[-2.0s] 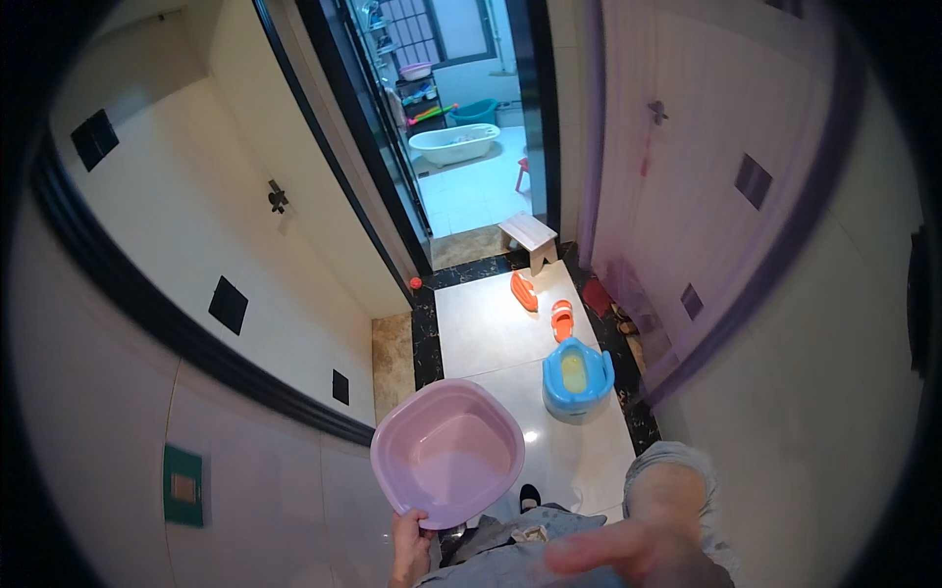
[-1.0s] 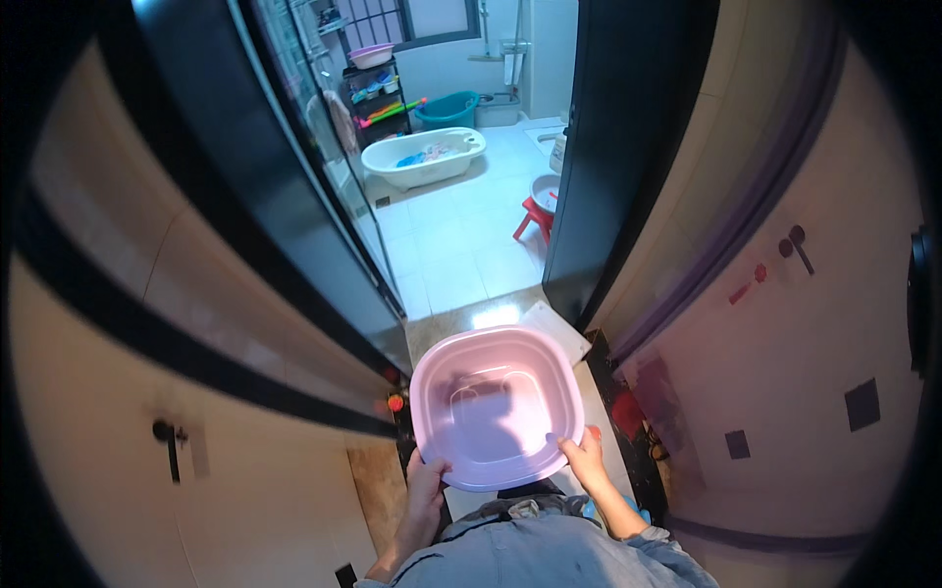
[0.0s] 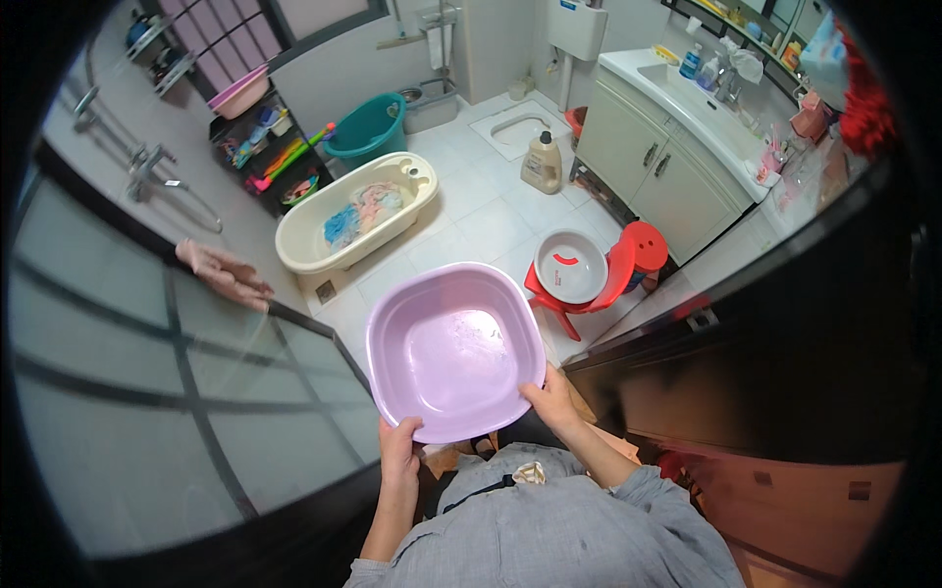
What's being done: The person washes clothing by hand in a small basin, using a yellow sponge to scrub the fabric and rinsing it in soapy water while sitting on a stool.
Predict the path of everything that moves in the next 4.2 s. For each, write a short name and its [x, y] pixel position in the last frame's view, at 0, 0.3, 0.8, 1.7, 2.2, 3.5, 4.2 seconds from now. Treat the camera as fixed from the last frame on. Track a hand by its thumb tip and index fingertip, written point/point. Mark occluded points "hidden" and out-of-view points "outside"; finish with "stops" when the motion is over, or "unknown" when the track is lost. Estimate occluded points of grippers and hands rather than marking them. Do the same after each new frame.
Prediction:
purple plastic basin: [455, 353] [431, 276] [411, 264] [428, 257] [390, 218] [405, 218] [366, 148]
grey round basin with red mark: [570, 266] [570, 266] [570, 266] [576, 288] [519, 191] [227, 93] hidden
left hand: [415, 424]/[400, 399] [399, 346]/[390, 335] [375, 314]/[373, 315] [382, 308]/[377, 307] [384, 280]/[378, 284] [466, 221]/[462, 222] [367, 179]/[361, 190]
right hand: [520, 385]/[521, 363] [486, 300]/[489, 286] [521, 279]/[518, 289] [565, 318]/[565, 322] [544, 203]/[549, 203] [260, 84]/[261, 89] [417, 123]/[420, 137]

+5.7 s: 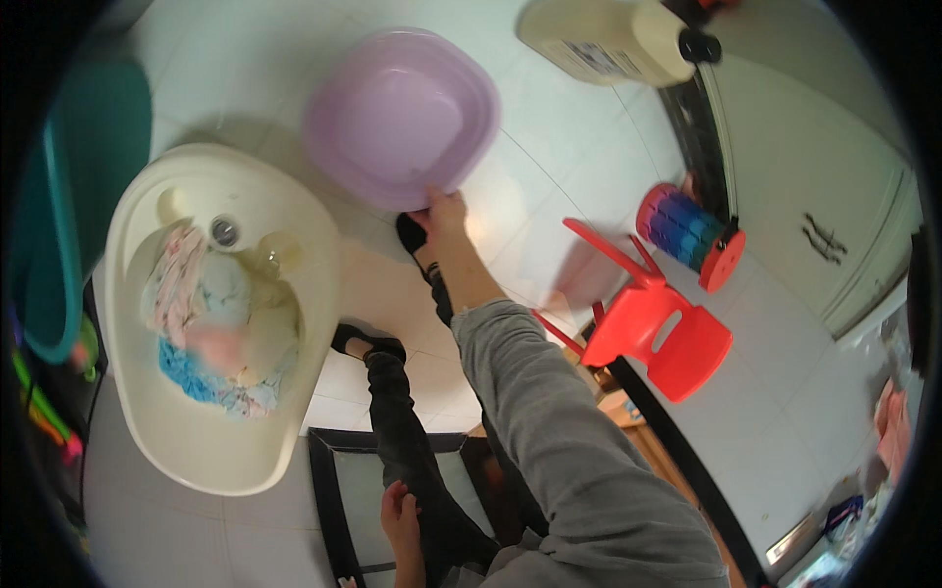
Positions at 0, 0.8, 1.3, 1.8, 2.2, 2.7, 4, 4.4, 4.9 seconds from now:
red plastic child's chair: [648, 320] [630, 333] [452, 437] [394, 436] [355, 453] stops
pale pink patterned garment: [177, 279] [177, 279] [177, 279] [182, 273] [227, 311] [263, 356] [260, 289] [252, 293] [249, 298]
left hand: [406, 497]/[399, 484] [289, 391]/[255, 372] [285, 317]/[263, 290] [200, 305]/[165, 306] [262, 346]/[240, 343] [288, 381]/[271, 371] [300, 316]/[292, 304] [287, 376]/[271, 372] [280, 325]/[229, 325]
right hand: [428, 184]/[432, 183] [582, 336]/[577, 341] [481, 411]/[483, 397] [460, 370]/[459, 359] [493, 261]/[496, 254] [490, 272]/[475, 256] [489, 303]/[493, 308] [535, 219]/[529, 226] [271, 299]/[251, 262]

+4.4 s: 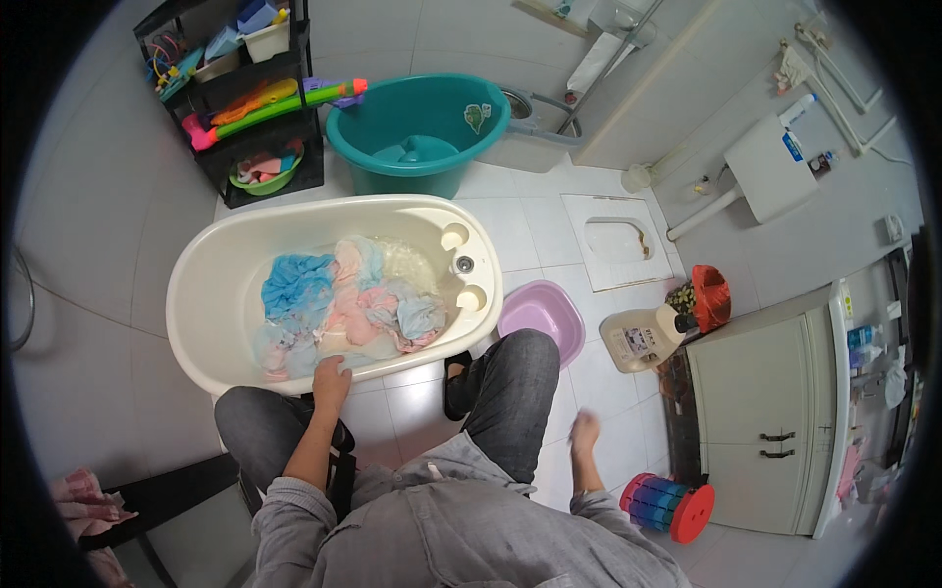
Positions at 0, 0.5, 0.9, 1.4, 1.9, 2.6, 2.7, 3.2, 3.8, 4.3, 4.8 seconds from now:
pale pink patterned garment: [405, 313] [390, 317] [408, 307] [383, 295] [291, 307] [319, 297] [324, 285] [377, 266] [373, 308] [288, 295] [340, 261]
bundle of wet pastel clothes: [327, 309] [323, 307] [322, 311] [317, 296] [303, 284] [294, 302] [301, 292] [361, 244] stops
left hand: [335, 377]/[327, 364] [378, 350]/[365, 309] [379, 312]/[378, 281] [361, 298]/[353, 272] [265, 343]/[248, 323] [272, 298]/[268, 303] [279, 286]/[275, 292] [357, 257]/[356, 251] [359, 294]/[355, 286] [206, 285]/[198, 283] [307, 230]/[303, 222]
right hand: [566, 412]/[558, 420] [401, 331]/[420, 305] [398, 313]/[411, 296] [397, 276]/[401, 274] [290, 312]/[287, 294] [284, 294]/[284, 292] [293, 288]/[292, 287] [392, 288]/[398, 277] [382, 298]/[380, 300] [316, 303]/[318, 296] [368, 296]/[374, 282]

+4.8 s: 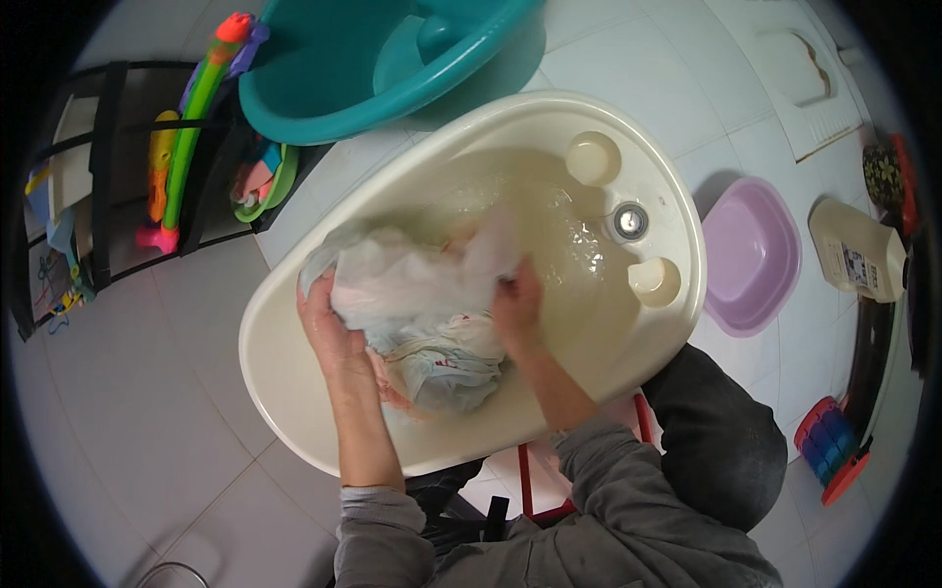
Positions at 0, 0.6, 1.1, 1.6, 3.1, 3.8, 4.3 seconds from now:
pale pink patterned garment: [419, 276] [539, 238] [495, 245] [509, 236] [558, 252] [475, 290] [505, 291]
bundle of wet pastel clothes: [434, 353] [434, 353] [434, 353] [434, 353] [434, 353] [403, 309] [386, 313]
left hand: [341, 277]/[332, 257] [527, 236]/[512, 219] [436, 236]/[425, 237] [499, 268]/[490, 227] [548, 245]/[538, 236] [469, 337]/[449, 324] [492, 286]/[481, 271]
right hand: [490, 285]/[490, 261] [564, 243]/[566, 236] [554, 243]/[556, 227] [514, 264]/[527, 227] [565, 244]/[553, 248] [470, 316]/[472, 287] [490, 261]/[497, 254]

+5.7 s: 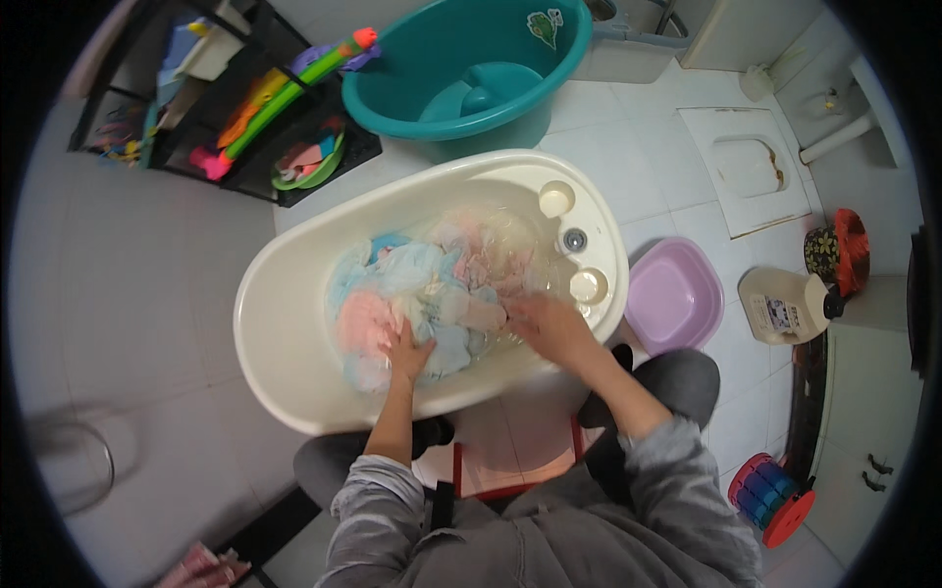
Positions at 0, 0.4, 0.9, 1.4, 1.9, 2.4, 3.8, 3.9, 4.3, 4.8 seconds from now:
yellow soap bar: hidden hidden hidden hidden hidden hidden [710, 257] [692, 238] [640, 216] [624, 223]
cream soap dish: hidden hidden hidden hidden hidden hidden [690, 269] [673, 247] [637, 212] [625, 231]
pale pink patterned garment: [489, 279] [489, 279] [489, 279] [489, 279] [489, 279] [489, 279] [489, 279] [489, 279] [489, 279] [512, 278]
bundle of wet pastel clothes: [405, 306] [403, 309] [423, 291] stops
left hand: [429, 343]/[405, 320] [408, 367]/[403, 349] [385, 346]/[383, 330] [434, 240]/[429, 217] [494, 403]/[470, 376] [608, 489]/[577, 464] [491, 405]/[480, 390] [518, 395]/[506, 377] [517, 321]/[515, 283] [493, 301]/[489, 291]
right hand: [518, 325]/[520, 316] [534, 361]/[535, 336] [707, 388]/[708, 366] unknown

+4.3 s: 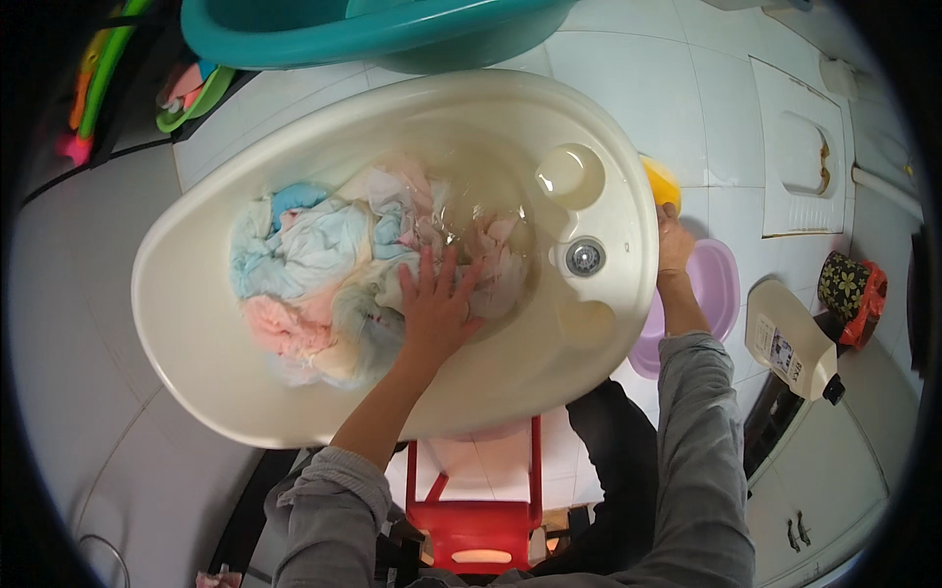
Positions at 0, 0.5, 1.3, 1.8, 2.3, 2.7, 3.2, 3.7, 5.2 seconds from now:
yellow soap bar: [661, 185] [636, 185] hidden hidden [759, 364] [312, 494] [431, 370] [476, 338] [348, 496]
cream soap dish: [658, 176] [634, 196] [648, 172] [651, 227] [649, 296] [649, 296] [649, 296] hidden hidden
pale pink patterned garment: [493, 272] [469, 275] [366, 289] [366, 290] [329, 396] [275, 480] [384, 392] [448, 374] [323, 518]
left hand: [471, 310]/[471, 263] [439, 281]/[434, 263] [320, 302]/[311, 288] [326, 297]/[317, 281] [304, 373]/[283, 327] [293, 427]/[290, 361] [431, 372]/[421, 328] [448, 357]/[428, 330] [303, 443]/[322, 420]
right hand: [645, 221]/[652, 222] [613, 311]/[628, 276] [633, 195]/[642, 169] [623, 251]/[642, 232] [714, 340]/[774, 265] [341, 440]/[335, 397] [434, 342]/[445, 292] [495, 328]/[488, 302] [352, 446]/[316, 355]

